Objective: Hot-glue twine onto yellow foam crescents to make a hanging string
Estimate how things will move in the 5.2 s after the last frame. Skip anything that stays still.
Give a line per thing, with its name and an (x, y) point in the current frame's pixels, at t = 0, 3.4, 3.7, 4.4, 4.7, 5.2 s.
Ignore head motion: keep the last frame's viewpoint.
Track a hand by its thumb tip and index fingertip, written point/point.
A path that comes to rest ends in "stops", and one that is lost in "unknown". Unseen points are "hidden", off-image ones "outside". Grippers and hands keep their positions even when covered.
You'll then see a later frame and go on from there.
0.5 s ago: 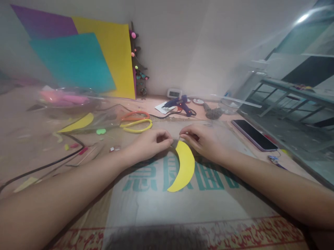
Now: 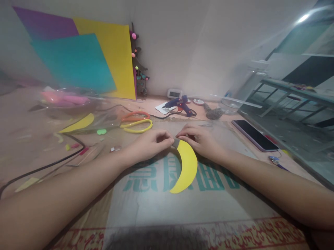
yellow foam crescent with twine-wrapped tip: (189, 165) (188, 146) (188, 145) (189, 146) (192, 150) (190, 161)
right hand: (180, 136)/(177, 137) (188, 129)/(189, 136) (190, 129)/(193, 137) (185, 138)/(187, 144) (191, 131)/(188, 134) (184, 137)/(180, 137)

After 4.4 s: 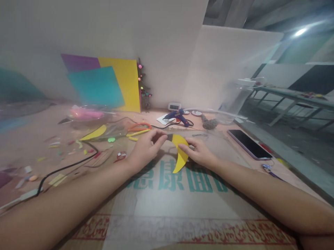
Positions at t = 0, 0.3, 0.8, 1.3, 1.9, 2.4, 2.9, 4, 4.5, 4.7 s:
yellow foam crescent with twine-wrapped tip: (182, 152) (184, 155) (183, 165) (183, 162) (179, 135) (176, 126) (175, 125) (177, 126) stops
long strand of twine: hidden hidden hidden hidden hidden (190, 144) (190, 144) (190, 144) (195, 142) (201, 138)
left hand: (166, 137)/(165, 137) (168, 140)/(167, 142) (171, 145)/(170, 148) (170, 143)/(168, 146) (165, 136)/(164, 130) (161, 131)/(157, 140) (159, 129)/(156, 139) (161, 130)/(157, 140) stops
right hand: (179, 145)/(181, 150) (183, 139)/(181, 141) (178, 144)/(175, 144) (178, 142)/(174, 142) (186, 137)/(179, 134) (184, 135)/(180, 131) (211, 130)/(206, 119) (215, 121)/(219, 126) (213, 118)/(215, 125) (225, 108)/(221, 117)

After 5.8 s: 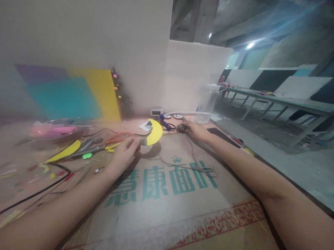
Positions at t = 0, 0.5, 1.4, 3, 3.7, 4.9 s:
yellow foam crescent with twine-wrapped tip: (156, 132) (156, 132) (157, 133) (160, 154) stops
ball of twine: (181, 128) (181, 128) hidden (210, 122) (192, 127) (197, 127)
long strand of twine: (196, 165) (196, 165) hidden (212, 144) (236, 108) (209, 186)

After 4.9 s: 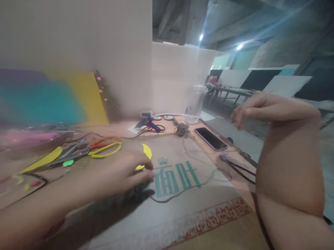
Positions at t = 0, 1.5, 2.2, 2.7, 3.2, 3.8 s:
yellow foam crescent with twine-wrapped tip: (147, 153) (147, 153) (147, 153) (148, 149) (146, 135) (141, 128)
long strand of twine: (193, 186) (191, 176) (185, 179) (182, 181) (177, 178) (178, 177)
left hand: (153, 176)/(152, 174) (156, 155)/(161, 154) unknown
right hand: (243, 112)/(240, 126) (193, 117)/(193, 118) (200, 121)/(202, 121) (172, 139)/(177, 140) (149, 140)/(148, 139) (157, 136)/(158, 134)

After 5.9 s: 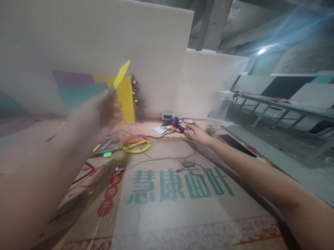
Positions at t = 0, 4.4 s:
yellow foam crescent with twine-wrapped tip: (121, 74) (146, 148)
long strand of twine: (185, 165) (215, 163)
left hand: (111, 90)/(113, 98) (130, 156)/(144, 142)
right hand: (186, 134)/(183, 130) (249, 92)/(239, 103)

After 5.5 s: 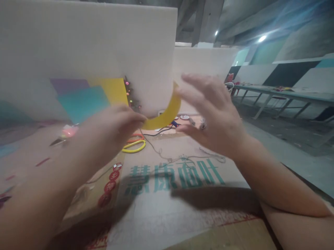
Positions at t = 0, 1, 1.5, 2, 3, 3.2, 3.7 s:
yellow foam crescent with twine-wrapped tip: (168, 115) (319, 58) (244, 101) (184, 135) (173, 138) (167, 134) (168, 136)
long strand of twine: (180, 159) (182, 81) (180, 109) (176, 155) (178, 162) (188, 163) (188, 161)
right hand: (176, 127)/(177, 95) outside/(325, 43) unknown

